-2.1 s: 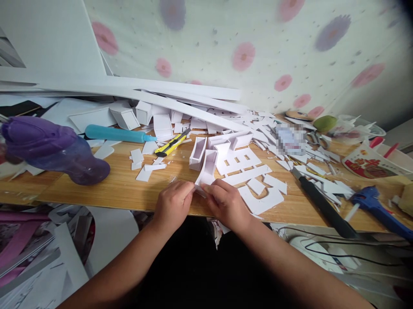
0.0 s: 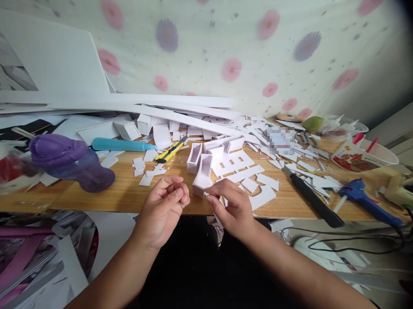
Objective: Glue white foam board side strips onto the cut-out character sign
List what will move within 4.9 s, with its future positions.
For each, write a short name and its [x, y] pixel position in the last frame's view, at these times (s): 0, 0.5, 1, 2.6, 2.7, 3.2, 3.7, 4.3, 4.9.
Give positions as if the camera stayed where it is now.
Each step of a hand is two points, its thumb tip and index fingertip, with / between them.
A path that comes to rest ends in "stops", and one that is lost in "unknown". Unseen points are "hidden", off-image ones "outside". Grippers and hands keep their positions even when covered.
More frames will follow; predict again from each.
left hand: [184, 191]/[180, 182] [213, 205]/[199, 200] [220, 207]/[202, 206] unknown
right hand: [210, 197]/[205, 196] [215, 210]/[211, 209] [225, 210]/[217, 213] [211, 223]/[203, 223] [214, 210]/[207, 208] [202, 193]/[200, 187] [203, 191]/[196, 188] [201, 191]/[195, 189] [231, 206]/[224, 202]

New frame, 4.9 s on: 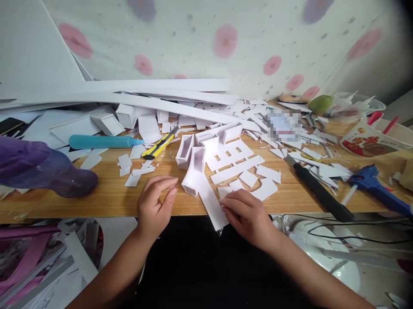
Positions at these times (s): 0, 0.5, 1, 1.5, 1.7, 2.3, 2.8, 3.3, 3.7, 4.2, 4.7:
left hand: [175, 189]/[177, 181] [193, 190]/[185, 179] [192, 190]/[192, 183] [192, 190]/[194, 183] [192, 190]/[193, 182] [180, 196]/[181, 183] [178, 195]/[179, 184] [182, 194]/[178, 180] [191, 195]/[180, 175] [188, 189]/[180, 171] [190, 148]/[185, 137]
right hand: [226, 206]/[218, 203] [218, 224]/[216, 215] [214, 235]/[215, 215] [214, 235]/[215, 215] [214, 236]/[215, 215] [212, 184]/[204, 178] [243, 235]/[231, 242] [260, 213]/[254, 211] [257, 211]/[252, 196] [256, 206]/[250, 193] [252, 219]/[245, 210]

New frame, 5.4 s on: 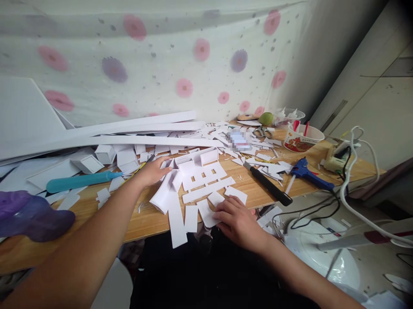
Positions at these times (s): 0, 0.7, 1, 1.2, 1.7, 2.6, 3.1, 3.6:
left hand: [171, 168]/[171, 158] [172, 170]/[171, 164] [169, 168]/[169, 164] [147, 166]/[149, 163] [118, 185]/[120, 183] [113, 211]/[111, 204] unknown
right hand: [218, 222]/[213, 220] [222, 215]/[214, 209] [221, 214]/[215, 209] [228, 201]/[223, 198] [229, 196]/[226, 192] stops

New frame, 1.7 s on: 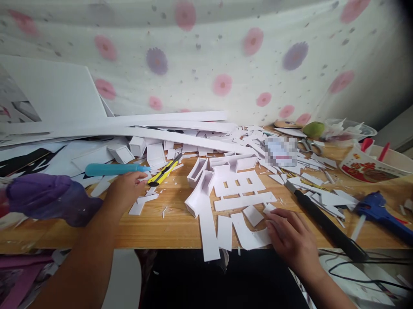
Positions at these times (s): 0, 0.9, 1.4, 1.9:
left hand: [146, 180]/[148, 178] [139, 207]/[138, 198] unknown

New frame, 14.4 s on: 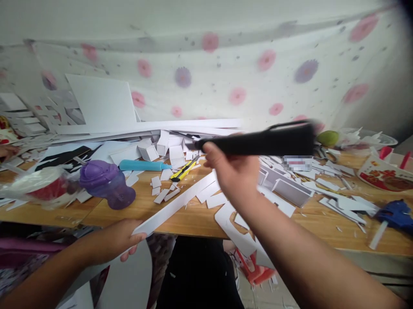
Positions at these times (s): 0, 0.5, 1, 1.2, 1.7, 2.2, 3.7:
black utility knife: [258, 142] [358, 247] [358, 226] [363, 231] stops
long white foam board strip: [152, 223] [171, 233] [194, 246] [193, 276] [188, 303] outside [55, 228]
right hand: [209, 153]/[210, 152] [351, 237]/[332, 212] [318, 229]/[320, 209] [263, 263]/[257, 217] outside/[248, 232] outside/[262, 253] [217, 221]/[200, 166]

